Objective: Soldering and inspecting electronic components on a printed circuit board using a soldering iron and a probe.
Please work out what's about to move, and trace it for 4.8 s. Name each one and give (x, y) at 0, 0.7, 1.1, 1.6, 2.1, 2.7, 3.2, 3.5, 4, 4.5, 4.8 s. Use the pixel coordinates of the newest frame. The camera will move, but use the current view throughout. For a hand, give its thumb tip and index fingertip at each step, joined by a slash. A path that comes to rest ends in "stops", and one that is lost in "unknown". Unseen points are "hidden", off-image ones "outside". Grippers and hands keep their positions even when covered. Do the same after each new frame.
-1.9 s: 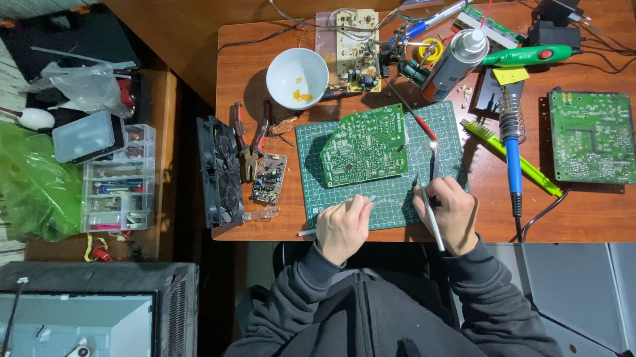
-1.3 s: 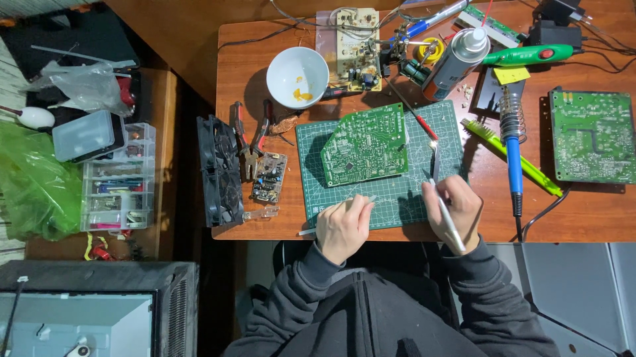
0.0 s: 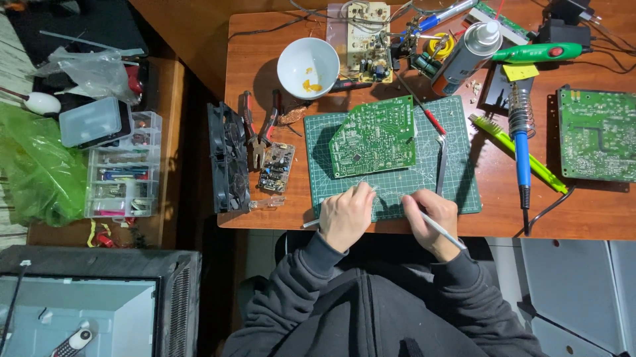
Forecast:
silver craft knife: (436, 226) (416, 223) (412, 227) (412, 228) (412, 228) (407, 229) (404, 231) (400, 233) (394, 227) (402, 235) (401, 235)
right hand: (408, 195)/(408, 213) (392, 191)/(403, 213) (389, 196)/(400, 212) (389, 196)/(398, 212) (389, 196)/(397, 211) (386, 196)/(395, 209) (384, 200)/(393, 211) (382, 199)/(391, 209) (381, 196)/(389, 205) (382, 201)/(393, 213) (381, 201)/(393, 212)

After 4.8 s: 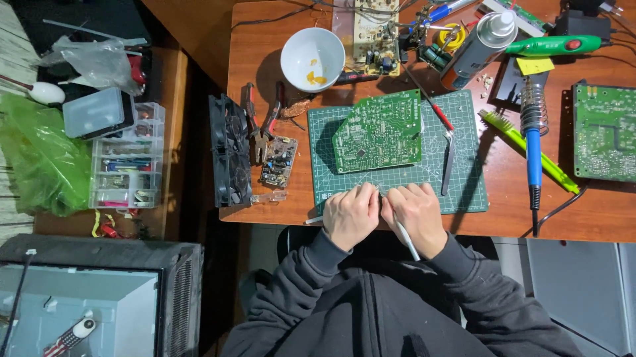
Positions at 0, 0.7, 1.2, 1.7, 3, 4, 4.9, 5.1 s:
silver craft knife: (403, 234) (400, 226) (397, 226) (394, 226) (417, 226) (410, 224) (404, 229) (403, 230)
gray insulated wire piece: (317, 220) (318, 219) (318, 218) (304, 229) (308, 214) (315, 225) stops
left hand: (375, 192)/(370, 198) (373, 194)/(371, 200) (372, 194)/(375, 189) (364, 202)/(360, 202) (373, 193)/(371, 191) stops

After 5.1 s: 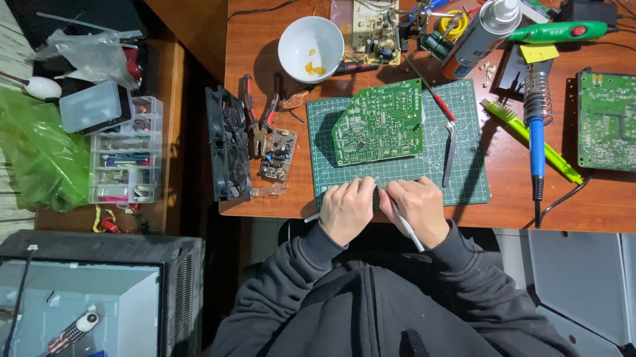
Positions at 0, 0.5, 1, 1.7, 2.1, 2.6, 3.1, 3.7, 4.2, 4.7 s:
right hand: (386, 192)/(394, 203) (382, 192)/(392, 201) (382, 191)/(392, 198) (381, 190)/(391, 196) (382, 189)/(390, 194) (379, 186)/(389, 197) (385, 193)/(395, 204) (385, 197)/(395, 205) (386, 194)/(395, 204) (396, 194)/(409, 209)

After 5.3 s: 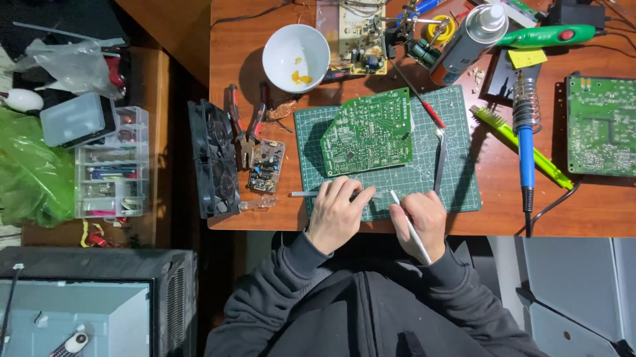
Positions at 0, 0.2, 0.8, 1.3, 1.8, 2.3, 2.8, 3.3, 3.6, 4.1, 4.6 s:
silver craft knife: (408, 224) (409, 225) (406, 224) (406, 222) (404, 221) (409, 224) (463, 233) (464, 232) (472, 234) (477, 240) (428, 224)
gray insulated wire piece: (314, 193) (302, 223) (336, 198) (335, 198) (304, 200) (306, 200) (299, 203) stops
black curved tweezers: (439, 163) (439, 163) (439, 163) (439, 163) (439, 163) (439, 163) (439, 163) (442, 156) (447, 157) (384, 184) (339, 185)
left hand: (356, 196)/(375, 189) (353, 195)/(371, 191) (331, 199)/(359, 194) (322, 201)/(353, 194) (351, 199)/(363, 203) (358, 201)/(363, 201) (411, 199)/(412, 199) (450, 178)/(434, 175) (452, 173)/(436, 171) (386, 197)/(381, 197) (347, 192)/(352, 175)
right hand: (391, 203)/(404, 219) (391, 204)/(406, 219) (391, 203)/(399, 213) (390, 202)/(400, 214) (389, 202)/(400, 214) (393, 203)/(401, 216) (453, 208)/(449, 218) (453, 209)/(449, 212) (463, 216)/(453, 210) (476, 221)/(451, 208) (411, 201)/(406, 206)

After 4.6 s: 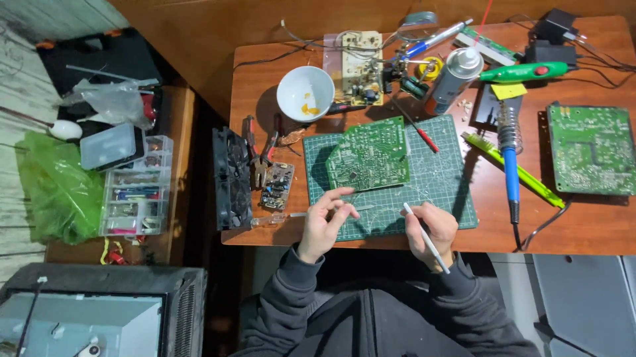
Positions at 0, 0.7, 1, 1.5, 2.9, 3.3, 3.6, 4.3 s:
black curved tweezers: (343, 201) (351, 198) (354, 198) (357, 201) (362, 202) (361, 202) (364, 205) (368, 203)
left hand: (350, 205)/(354, 191) (343, 205)/(352, 199) (350, 203)/(355, 202) (351, 204)/(362, 202) (358, 204)/(370, 204) (357, 205)/(369, 205) (361, 207)/(373, 209) (364, 205)/(376, 206)
right hand: (408, 213)/(403, 219) (417, 205)/(400, 216) (405, 204)/(399, 209) (403, 206)/(400, 209) (421, 207)/(405, 209) (407, 208)/(407, 205) (399, 210)/(405, 204) (397, 211)/(404, 206)

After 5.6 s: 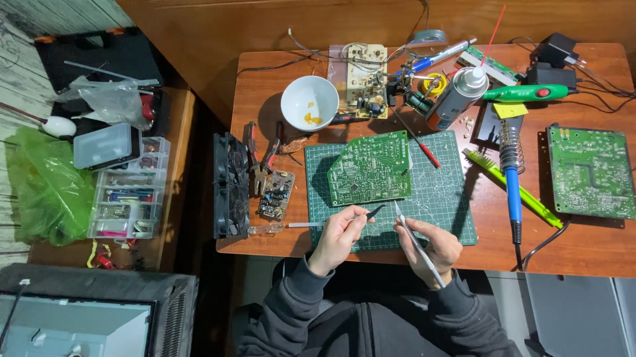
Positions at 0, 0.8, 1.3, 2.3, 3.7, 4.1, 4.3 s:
silver craft knife: (418, 247) (419, 245) (419, 235) (414, 221) (422, 226) stops
black curved tweezers: (366, 216) (360, 216) (353, 211) (354, 213) (355, 211) (355, 209) (349, 209)
blue soldering iron: (513, 188) (513, 188) (513, 188) (513, 188) (540, 239) (505, 232) (489, 225)
left hand: (362, 217)/(373, 222) (358, 218)/(369, 221) (353, 215)/(361, 215) (351, 216)/(361, 218) (353, 215)/(362, 212) (353, 214)/(360, 211) (347, 215)/(351, 207)
right hand: (396, 226)/(403, 220) (399, 224)/(406, 219) (440, 217)/(429, 209) (409, 221)/(414, 216) (542, 250)/(550, 239) (514, 249)/(522, 240) (488, 220)/(496, 220)

